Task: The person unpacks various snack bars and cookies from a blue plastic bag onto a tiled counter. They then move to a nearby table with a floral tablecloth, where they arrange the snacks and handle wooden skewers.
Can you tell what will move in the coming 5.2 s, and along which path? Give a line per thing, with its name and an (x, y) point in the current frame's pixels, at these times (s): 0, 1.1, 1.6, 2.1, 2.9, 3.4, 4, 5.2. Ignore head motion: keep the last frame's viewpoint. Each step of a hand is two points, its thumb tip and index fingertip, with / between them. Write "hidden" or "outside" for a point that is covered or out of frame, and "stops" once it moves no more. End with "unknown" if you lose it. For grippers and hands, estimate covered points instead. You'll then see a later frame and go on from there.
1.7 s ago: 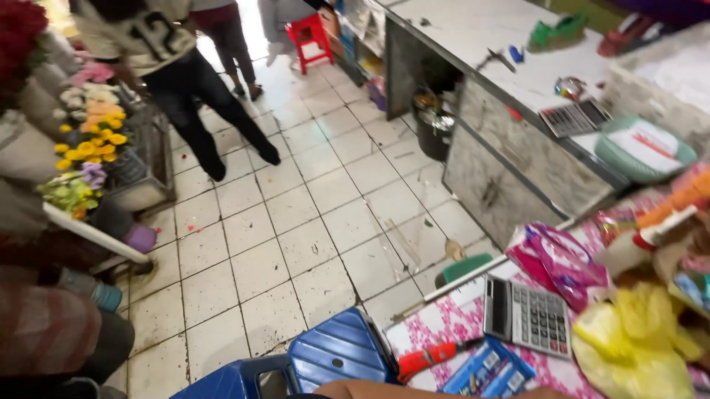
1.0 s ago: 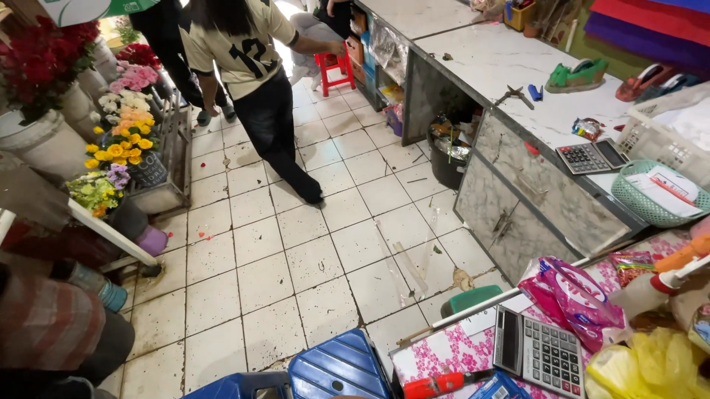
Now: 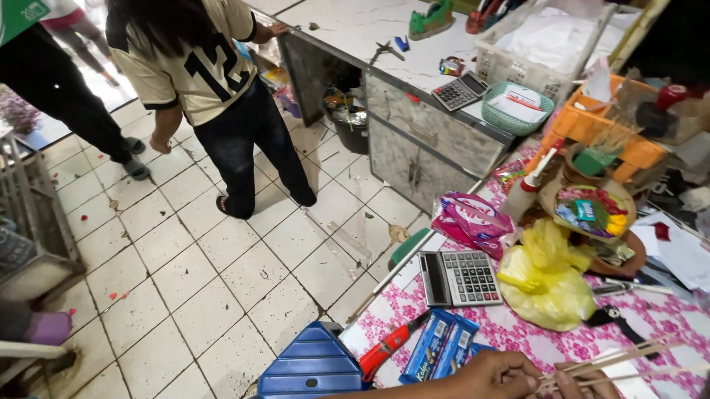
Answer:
bunch of wooden skewers: (601, 365) (599, 366) (598, 369) (581, 360) (558, 371) (577, 360) (569, 360) (561, 353)
left hand: (536, 382)/(537, 382) (530, 386)/(532, 388) (527, 387)/(527, 392) (525, 381)/(530, 389) (526, 380)/(530, 377) (524, 377)/(531, 372) (522, 372)/(531, 374) (512, 366)/(524, 368)
right hand: (560, 375)/(557, 368) (547, 376)/(548, 369) (543, 378)/(545, 370) (550, 377)/(553, 371) (553, 371)/(546, 363) (545, 364)/(547, 358) (542, 368)/(547, 352) (546, 371)/(547, 353)

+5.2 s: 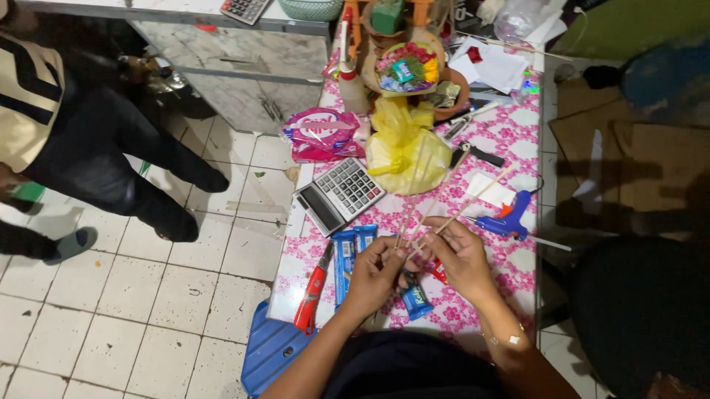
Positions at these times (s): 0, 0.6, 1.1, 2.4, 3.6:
bunch of wooden skewers: (433, 215) (420, 213) (411, 210) (441, 218) (431, 220)
left hand: (403, 250)/(412, 245) (401, 243)/(409, 238) (389, 241)/(398, 235) (408, 251)/(421, 248) (401, 245)/(411, 238)
right hand: (428, 237)/(424, 221) (497, 322)/(502, 325) (434, 298)/(445, 311) (421, 230)/(421, 220) (428, 231)/(423, 223)

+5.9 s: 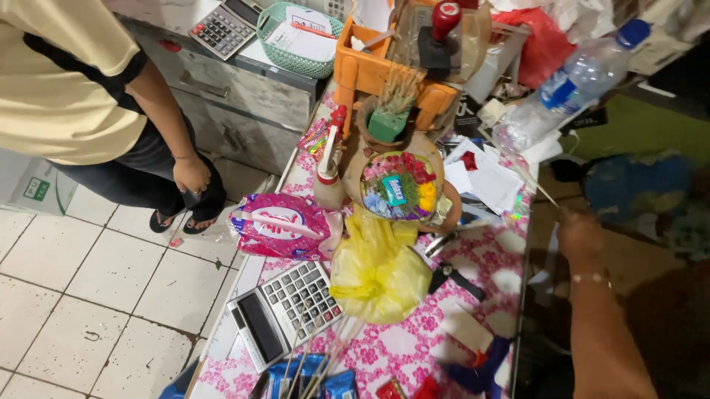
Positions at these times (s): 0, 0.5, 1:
bunch of wooden skewers: hidden (351, 364) outside
single wooden skewer: (532, 181) outside outside
right hand: (566, 221)/(558, 213) outside outside

